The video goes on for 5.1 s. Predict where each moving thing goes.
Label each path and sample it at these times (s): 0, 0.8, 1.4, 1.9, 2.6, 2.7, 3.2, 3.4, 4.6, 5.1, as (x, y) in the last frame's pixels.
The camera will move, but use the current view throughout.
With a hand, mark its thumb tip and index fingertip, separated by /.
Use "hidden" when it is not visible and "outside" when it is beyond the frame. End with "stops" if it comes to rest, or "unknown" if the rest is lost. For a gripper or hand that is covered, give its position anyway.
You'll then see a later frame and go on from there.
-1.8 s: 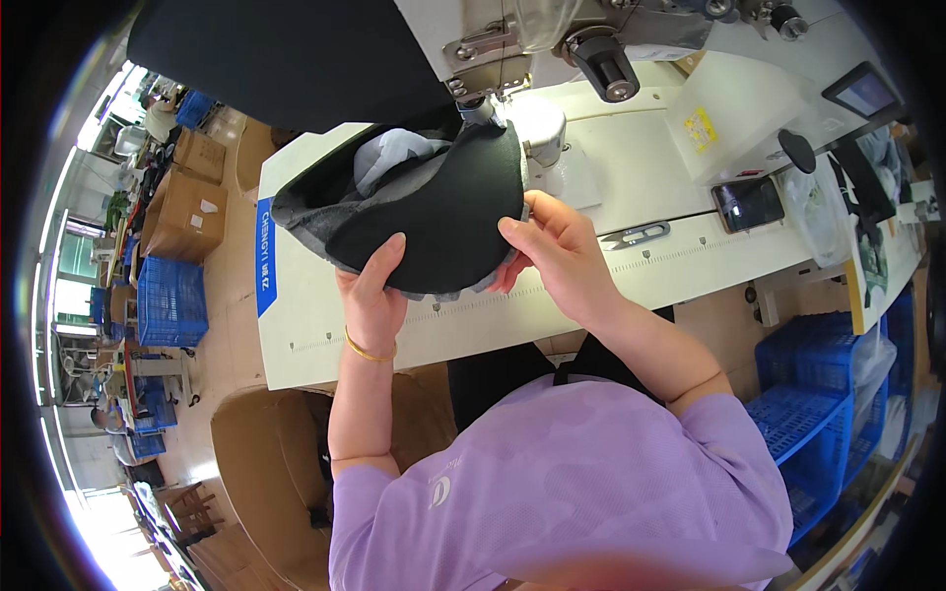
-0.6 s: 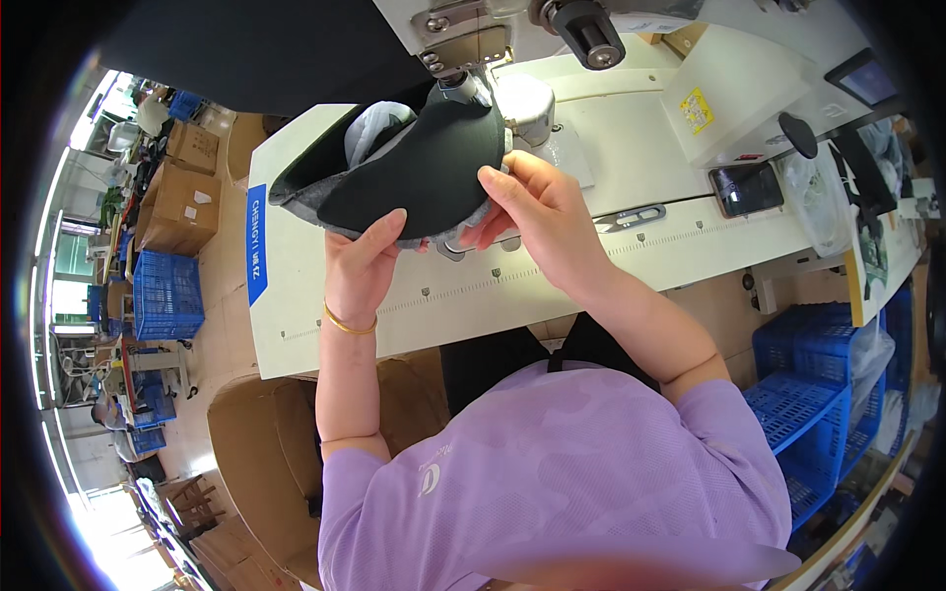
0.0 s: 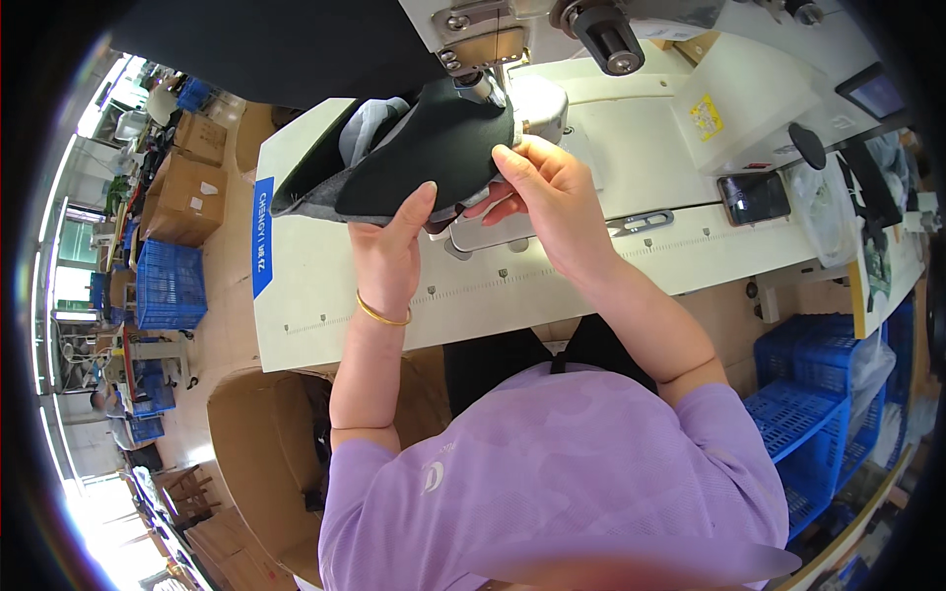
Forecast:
brown and black shoe upper: (402, 160) (395, 176) (419, 186) (409, 200) (412, 198) (408, 194) (403, 185) (404, 177) (411, 173) hidden
left hand: (425, 189)/(413, 155) (479, 159)/(472, 143) (259, 140)/(280, 116) (319, 125)/(328, 112) (299, 142)/(320, 118) (292, 140)/(312, 119) (273, 140)/(287, 116) (268, 135)/(281, 111) (314, 138)/(327, 124) (224, 113)/(198, 119)
right hand: (503, 150)/(484, 170) (508, 142)/(494, 159) (468, 189)/(462, 191) (480, 179)/(466, 176) (508, 174)/(484, 159) (503, 170)/(480, 147) (529, 189)/(499, 180) (529, 167)/(501, 169) (550, 147)/(526, 143) (513, 245)/(495, 254)

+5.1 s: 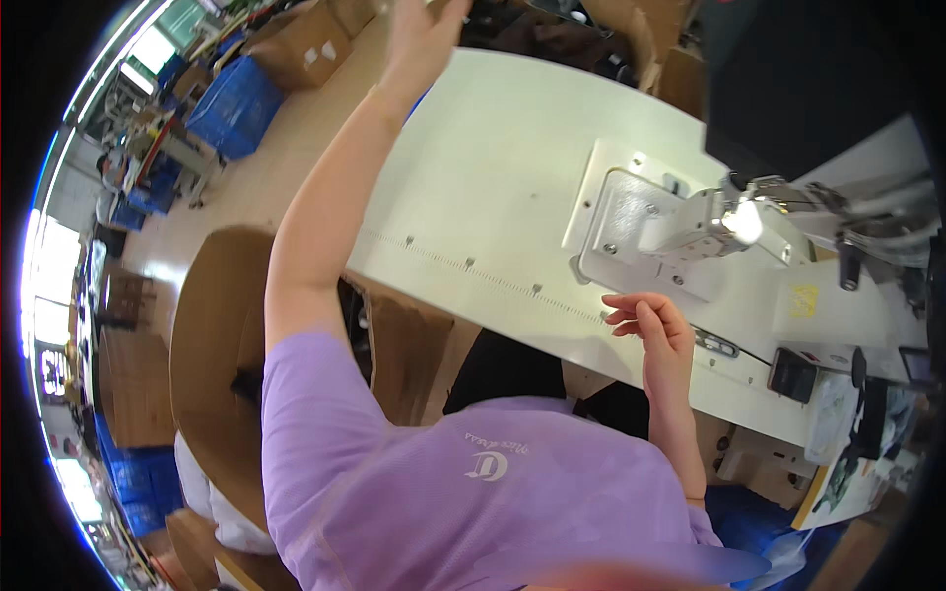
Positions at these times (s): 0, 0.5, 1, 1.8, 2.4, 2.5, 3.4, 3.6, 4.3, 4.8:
brown and black shoe upper: hidden (286, 402) (295, 402) (309, 211) (537, 230) (555, 225) (607, 188) (605, 189) (618, 190) (621, 171)
left hand: outside (334, 426)/(316, 436) (271, 396)/(256, 391) (346, 281)/(329, 259) (484, 249)/(509, 248) (523, 291)/(534, 269) (585, 229)/(603, 211) (582, 227)/(603, 209) (591, 235)/(614, 184) (623, 218)/(641, 175)
right hand: (646, 303)/(626, 299) (540, 311)/(524, 314) (490, 339)/(481, 345) (431, 285)/(419, 268) (620, 257)/(612, 237) (636, 268)/(630, 245) (679, 277)/(668, 256) (683, 278)/(671, 261) (681, 278)/(658, 258) (706, 246)/(677, 236)

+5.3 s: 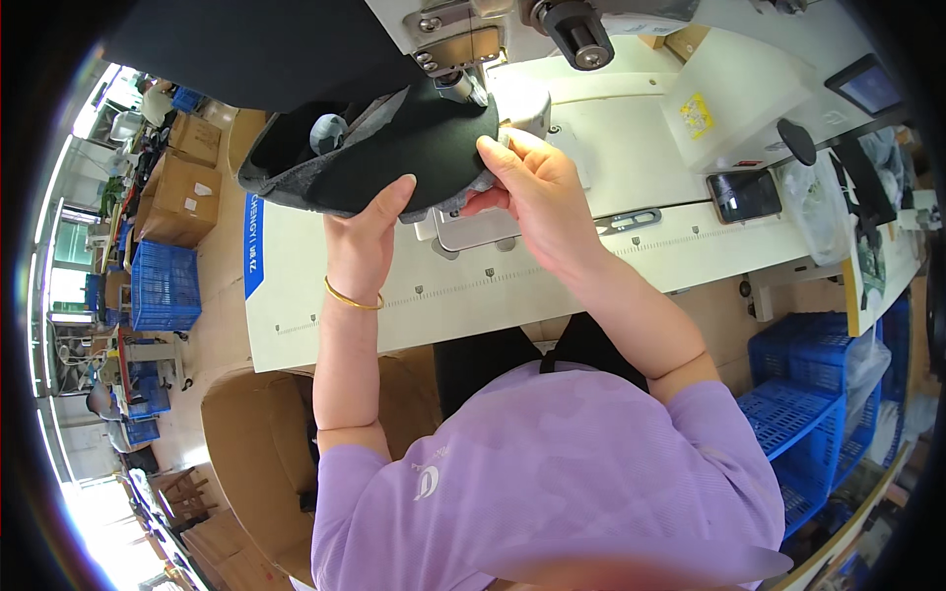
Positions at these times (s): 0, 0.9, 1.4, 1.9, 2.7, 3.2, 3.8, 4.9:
brown and black shoe upper: (377, 148) (362, 177) (370, 184) (385, 182) (384, 197) (385, 184) (385, 173) (312, 312)
left hand: (407, 179)/(385, 133) (461, 158)/(450, 141) (473, 163)/(469, 153) (296, 121)/(321, 118) (263, 175)/(278, 159) (254, 195)/(271, 178) (267, 175)/(280, 159) (278, 278)/(289, 274)
right hand: (488, 141)/(466, 155) (493, 142)/(478, 157) (484, 145)/(475, 162) (457, 176)/(437, 168) (484, 162)/(468, 152) (499, 163)/(478, 159) (505, 157)/(488, 157) (409, 212)/(405, 196)

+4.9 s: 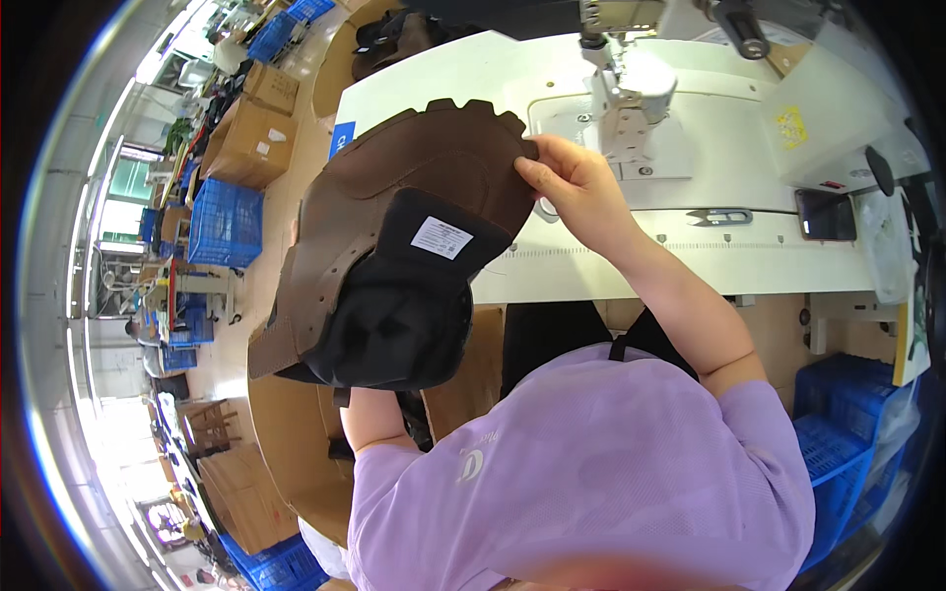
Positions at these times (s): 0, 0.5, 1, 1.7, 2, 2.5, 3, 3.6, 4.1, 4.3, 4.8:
brown and black shoe upper: (402, 251) (364, 174) hidden hidden hidden hidden hidden hidden hidden hidden hidden
brown and black shoe upper: hidden hidden hidden (385, 366) (399, 353) (310, 388) (431, 245) (503, 131) (516, 126) stops
left hand: (367, 213)/(379, 212) (341, 164)/(326, 169) (279, 188)/(265, 205) (470, 441)/(446, 445) (431, 362)/(441, 376) (310, 386)/(306, 393) (407, 312)/(418, 284) (493, 176)/(499, 148) (494, 170)/(503, 146) (492, 175)/(502, 143) (507, 177)/(511, 125)
right hand: (524, 165)/(519, 150) (586, 200)/(570, 195) (560, 262)/(549, 262) (487, 270)/(482, 271) (490, 270)/(483, 270) (468, 286)/(459, 279) (490, 221)/(489, 198) (610, 149)/(601, 169) (616, 147)/(603, 162) (619, 146)/(601, 160) (618, 140)/(593, 153)

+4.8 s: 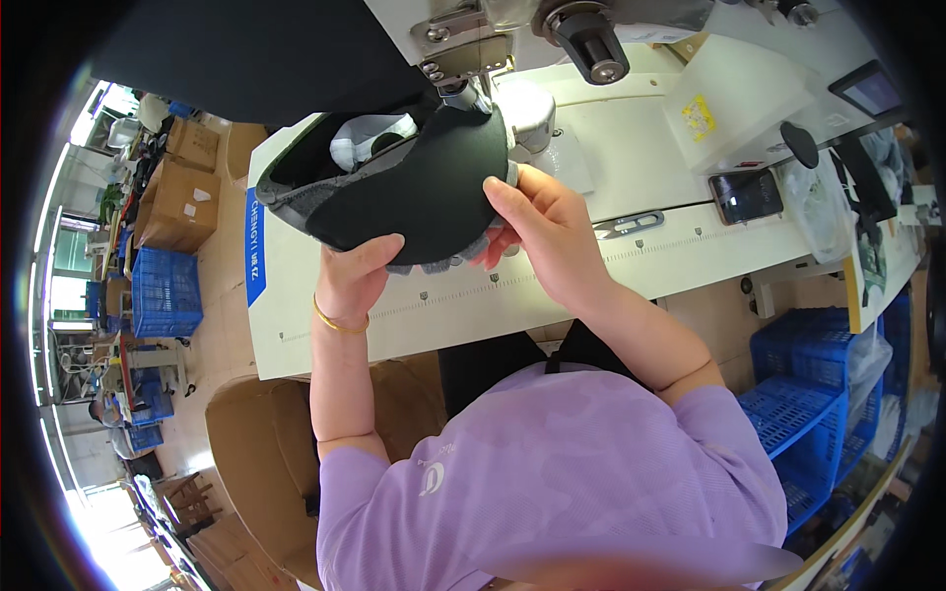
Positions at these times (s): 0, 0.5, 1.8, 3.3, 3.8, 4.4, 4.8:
brown and black shoe upper: (392, 180) (389, 163) (376, 200) (397, 205) (394, 180) (407, 165) (333, 163)
left hand: (395, 241)/(392, 185) (411, 202)/(407, 161) (491, 157)/(496, 153) (276, 192)/(281, 173) (278, 181)/(279, 163) (478, 242)/(440, 193) (399, 226)/(367, 206)
right hand: (496, 183)/(475, 199) (494, 157)/(478, 175) (504, 152)/(490, 157) (496, 187)/(474, 182) (503, 162)/(488, 175) (515, 155)/(502, 163) (490, 193)/(464, 189)

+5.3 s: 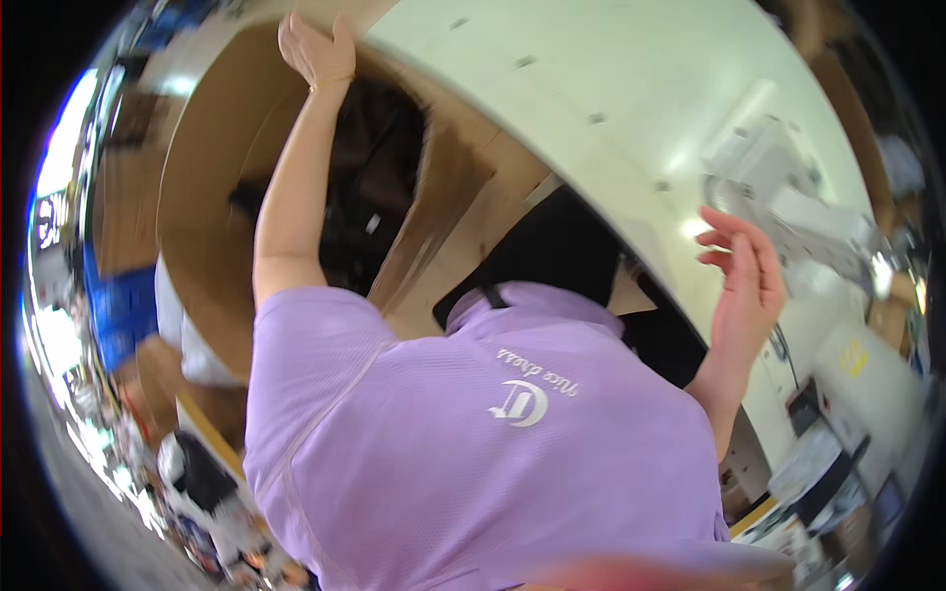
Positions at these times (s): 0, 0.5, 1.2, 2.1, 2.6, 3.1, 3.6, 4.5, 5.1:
brown and black shoe upper: hidden (404, 180) (390, 180) (716, 141) (763, 164) (808, 174) (825, 181) (824, 178) (838, 166)
left hand: (344, 13)/(299, 12) (417, 220)/(415, 197) (384, 218)/(390, 215) (600, 14)/(654, 95) (709, 221)/(729, 202) (759, 206)/(791, 198) (811, 199)/(830, 187) (798, 193)/(825, 176) (828, 211)/(850, 193)
right hand: (739, 236)/(721, 219) (627, 203)/(609, 193) (629, 211)/(614, 202) (786, 203)/(778, 195) (793, 271)/(787, 253) (832, 295)/(819, 272) (840, 290)/(823, 270) (848, 285)/(828, 260) (854, 279)/(833, 255)

